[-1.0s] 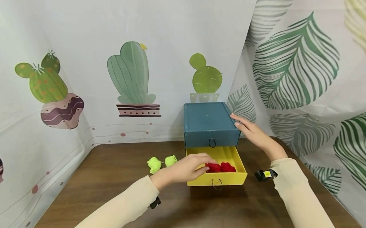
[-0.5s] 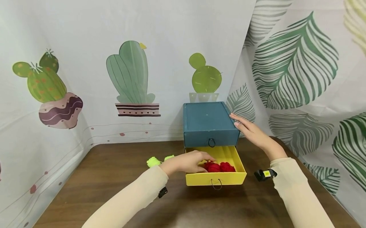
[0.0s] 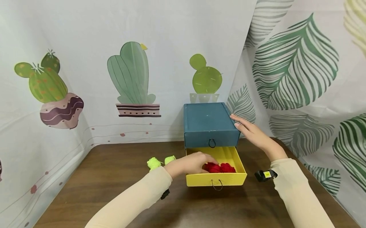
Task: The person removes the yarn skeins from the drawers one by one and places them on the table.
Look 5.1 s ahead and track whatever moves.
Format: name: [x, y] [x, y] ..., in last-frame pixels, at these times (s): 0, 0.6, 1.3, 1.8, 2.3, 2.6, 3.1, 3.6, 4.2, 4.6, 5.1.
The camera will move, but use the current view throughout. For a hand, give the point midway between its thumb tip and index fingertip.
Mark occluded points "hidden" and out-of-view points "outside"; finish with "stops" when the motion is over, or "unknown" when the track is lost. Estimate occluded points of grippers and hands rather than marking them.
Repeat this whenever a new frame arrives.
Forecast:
red yarn ball: [213, 168] [210, 166] [207, 164] [204, 161] [199, 158] [194, 153] [176, 149] [149, 159] [141, 166] [142, 165] [144, 165]
left hand: [216, 171] [213, 169] [211, 166] [206, 162] [201, 159] [195, 155] [176, 150] [150, 160] [141, 168] [141, 168] [145, 167]

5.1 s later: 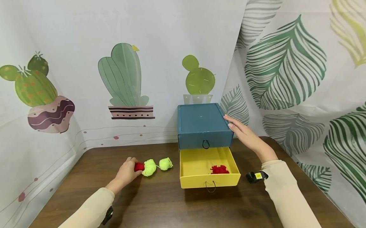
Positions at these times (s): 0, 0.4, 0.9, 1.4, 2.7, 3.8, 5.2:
red yarn ball: [220, 170] [220, 170] [220, 170] [220, 170] [220, 170] [214, 171] [197, 160]
left hand: [140, 169] [141, 169] [150, 163] [194, 165] [216, 173] [220, 175] [200, 162]

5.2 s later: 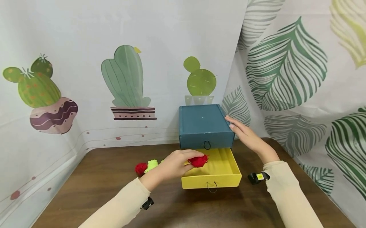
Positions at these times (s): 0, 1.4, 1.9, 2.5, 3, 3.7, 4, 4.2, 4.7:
red yarn ball: [198, 161] [134, 159] [129, 167] stops
left hand: [201, 163] [135, 161] [127, 169] [131, 173] [136, 170] [164, 164] [190, 173] [209, 190] [214, 194]

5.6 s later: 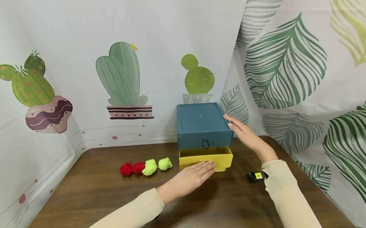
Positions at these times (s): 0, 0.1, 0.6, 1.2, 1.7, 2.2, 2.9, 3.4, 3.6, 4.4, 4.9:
yellow drawer with loop handle: [217, 170] [217, 170] [217, 170] [217, 170] [217, 170] [205, 168] [206, 173] [207, 180] stops
left hand: [210, 173] [210, 172] [209, 165] [209, 181] [204, 177] [203, 179] [207, 189] [210, 201] [211, 203] [201, 177] [200, 181]

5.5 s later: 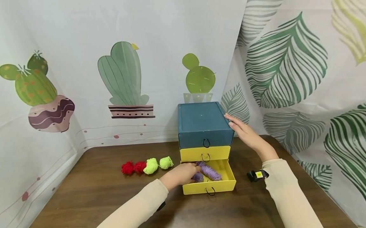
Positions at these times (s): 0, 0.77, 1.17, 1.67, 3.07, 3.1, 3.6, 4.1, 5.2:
round purple yarn ball: [198, 177] [198, 176] [197, 174] [193, 171] [113, 165] [113, 165] [112, 168] hidden [112, 167]
left hand: [198, 179] [196, 177] [197, 174] [193, 172] [110, 164] [110, 165] [109, 168] unknown

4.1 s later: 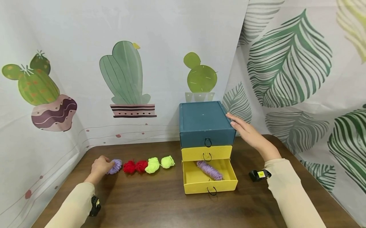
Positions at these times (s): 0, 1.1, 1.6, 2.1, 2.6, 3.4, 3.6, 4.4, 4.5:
long purple yarn skein: [209, 170] [209, 170] [209, 170] [212, 172] [210, 174] [206, 171] [204, 171] [156, 153] [145, 148]

